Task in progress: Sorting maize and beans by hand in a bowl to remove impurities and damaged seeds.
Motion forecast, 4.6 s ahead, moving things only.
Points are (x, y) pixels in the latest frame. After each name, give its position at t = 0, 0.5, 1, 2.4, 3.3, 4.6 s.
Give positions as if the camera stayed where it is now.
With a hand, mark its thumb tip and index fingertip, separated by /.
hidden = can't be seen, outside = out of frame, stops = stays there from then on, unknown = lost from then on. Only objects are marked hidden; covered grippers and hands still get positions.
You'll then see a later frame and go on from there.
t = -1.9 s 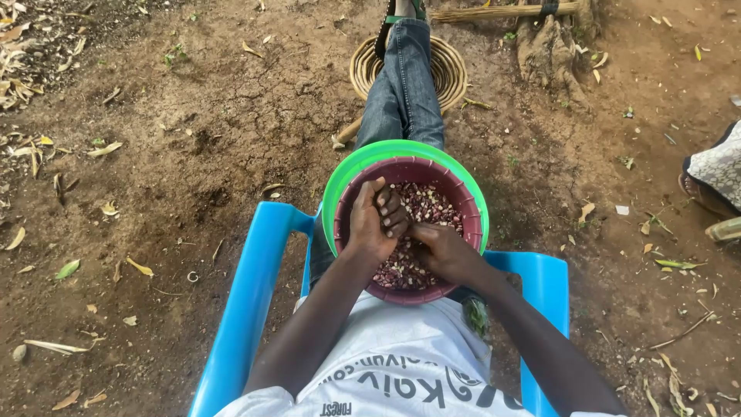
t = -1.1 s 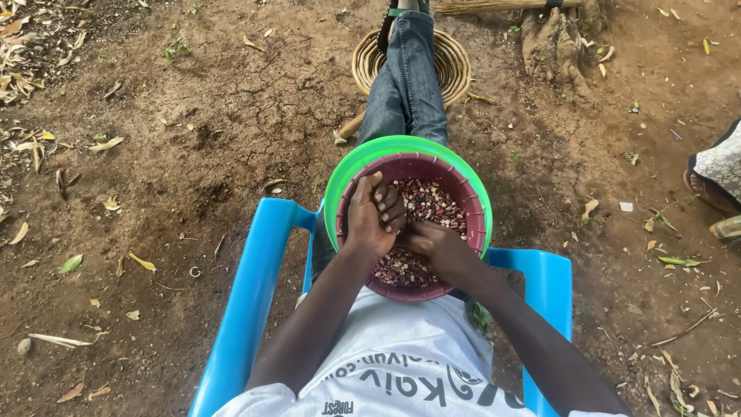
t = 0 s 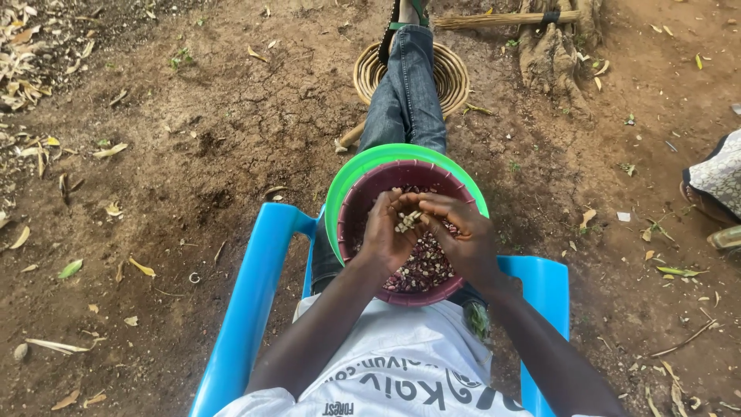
handful of pale maize kernels: (408, 221) (411, 232) (411, 227) (505, 196) hidden hidden
left hand: (396, 190)/(411, 197) (403, 188)/(434, 201) (404, 189)/(426, 195) (414, 220)/(415, 206) (384, 222)/(391, 212) (382, 234)/(396, 216)
right hand: (421, 216)/(418, 203) (413, 227)/(412, 221) (420, 224)/(422, 219) (545, 177)/(504, 174) (416, 222)/(409, 203) (403, 303)/(406, 305)

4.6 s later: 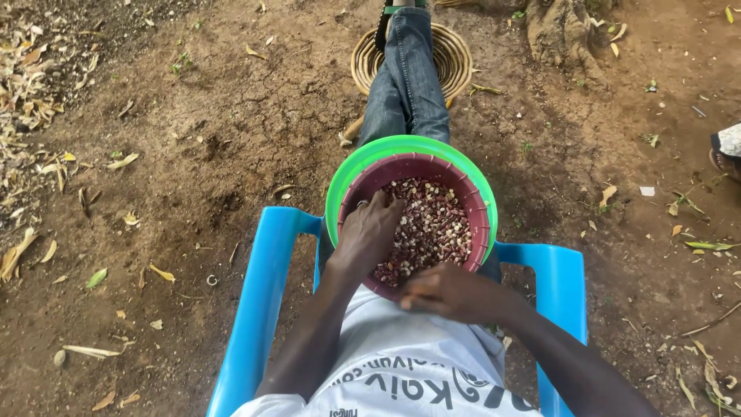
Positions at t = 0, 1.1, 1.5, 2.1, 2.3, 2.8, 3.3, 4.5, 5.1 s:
handful of mixed beans and maize: hidden hidden hidden hidden (413, 220) (403, 215) (399, 216) stops
left hand: (383, 233)/(396, 213) (386, 226)/(395, 208) (386, 240)/(396, 209) (386, 179)/(409, 178) (390, 183)/(426, 184) (368, 178)/(418, 169) (365, 181)/(419, 171) (356, 188)/(390, 176) (375, 187)/(405, 176)
right hand: (405, 306)/(408, 308) (430, 256)/(420, 251) (420, 261)/(421, 262) (425, 217)/(419, 206) (410, 219)/(400, 205) (413, 217)/(405, 209) (395, 230)/(404, 222) (404, 216)/(405, 204) (430, 223)/(421, 204)

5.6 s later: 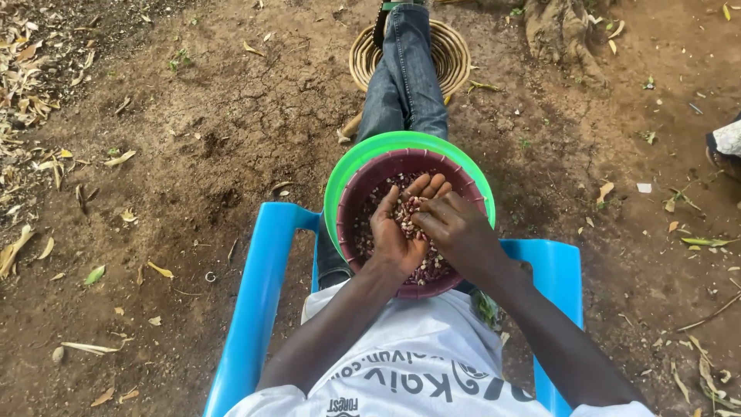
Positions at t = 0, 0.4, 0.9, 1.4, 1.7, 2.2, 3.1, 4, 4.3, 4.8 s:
right hand: (421, 223)/(413, 217) (468, 189)/(465, 181) (426, 214)/(424, 196) (422, 214)/(424, 207) (430, 208)/(428, 203) (463, 182)/(447, 187) (574, 140)/(528, 150) (425, 215)/(420, 209) (434, 211)/(434, 207) (426, 220)/(417, 215)

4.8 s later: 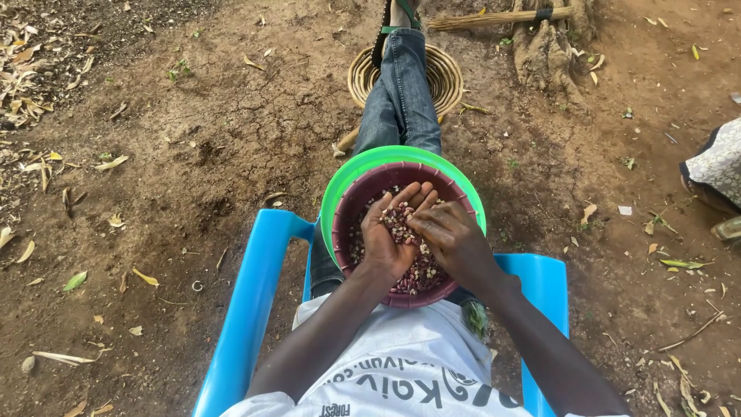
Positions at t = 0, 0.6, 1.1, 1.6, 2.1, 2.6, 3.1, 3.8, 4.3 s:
handful of mixed beans and maize: (398, 222) (400, 223) (401, 223) (402, 226) (403, 227) (413, 228) (408, 229) (404, 223) (400, 220)
left hand: (389, 196)/(417, 185) (388, 194)/(417, 184) (390, 194)/(421, 185) (394, 194)/(426, 187) (395, 194)/(430, 188) (397, 194)/(437, 194) (396, 193)/(428, 188) (362, 192)/(419, 180) (354, 196)/(415, 177)
right hand: (419, 228)/(410, 223) (453, 202)/(454, 184) (457, 188)/(459, 177) (415, 224)/(402, 216) (420, 227)/(403, 218) (438, 215)/(427, 204) (461, 196)/(460, 189) (446, 206)/(444, 196) (415, 241)/(408, 228)

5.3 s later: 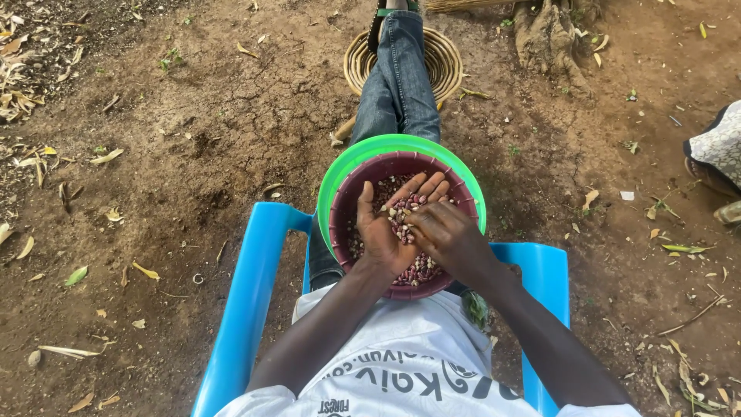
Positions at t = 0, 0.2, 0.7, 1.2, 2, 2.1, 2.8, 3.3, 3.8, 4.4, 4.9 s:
left hand: (364, 186)/(423, 175) (364, 184)/(420, 172) (361, 186)/(411, 171) (362, 184)/(406, 169) (359, 183)/(412, 163) (357, 184)/(415, 163) (358, 187)/(418, 169) (367, 183)/(421, 174) (362, 184)/(411, 168) (352, 186)/(412, 161) (362, 186)/(423, 171)
right hand: (411, 230)/(405, 218) (422, 217)/(420, 204) (483, 178)/(479, 172) (435, 210)/(430, 202) (475, 179)/(472, 166) (457, 195)/(454, 184) (415, 225)/(404, 209) (408, 225)/(403, 216) (458, 187)/(459, 177) (463, 180)/(465, 169) (418, 218)/(408, 202)

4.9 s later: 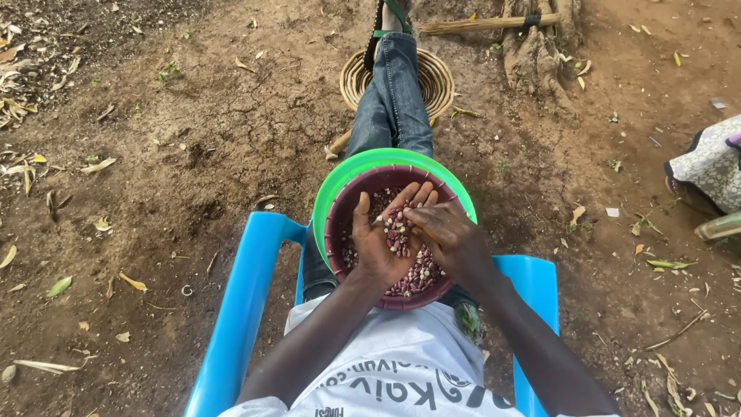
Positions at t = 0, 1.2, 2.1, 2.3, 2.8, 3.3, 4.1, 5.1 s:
left hand: (358, 197)/(418, 183) (423, 241)/(427, 221) (308, 317)/(363, 318) (277, 310)/(351, 335) (414, 219)/(411, 213) (419, 222)/(414, 215) (404, 198)/(433, 202) (365, 187)/(372, 204)
right hand: (413, 228)/(403, 213) (476, 192)/(469, 183) (463, 203)/(456, 193) (451, 191)/(453, 180) (417, 253)/(411, 255) (412, 245)/(411, 246) (419, 222)/(410, 215) (412, 251)/(404, 252)

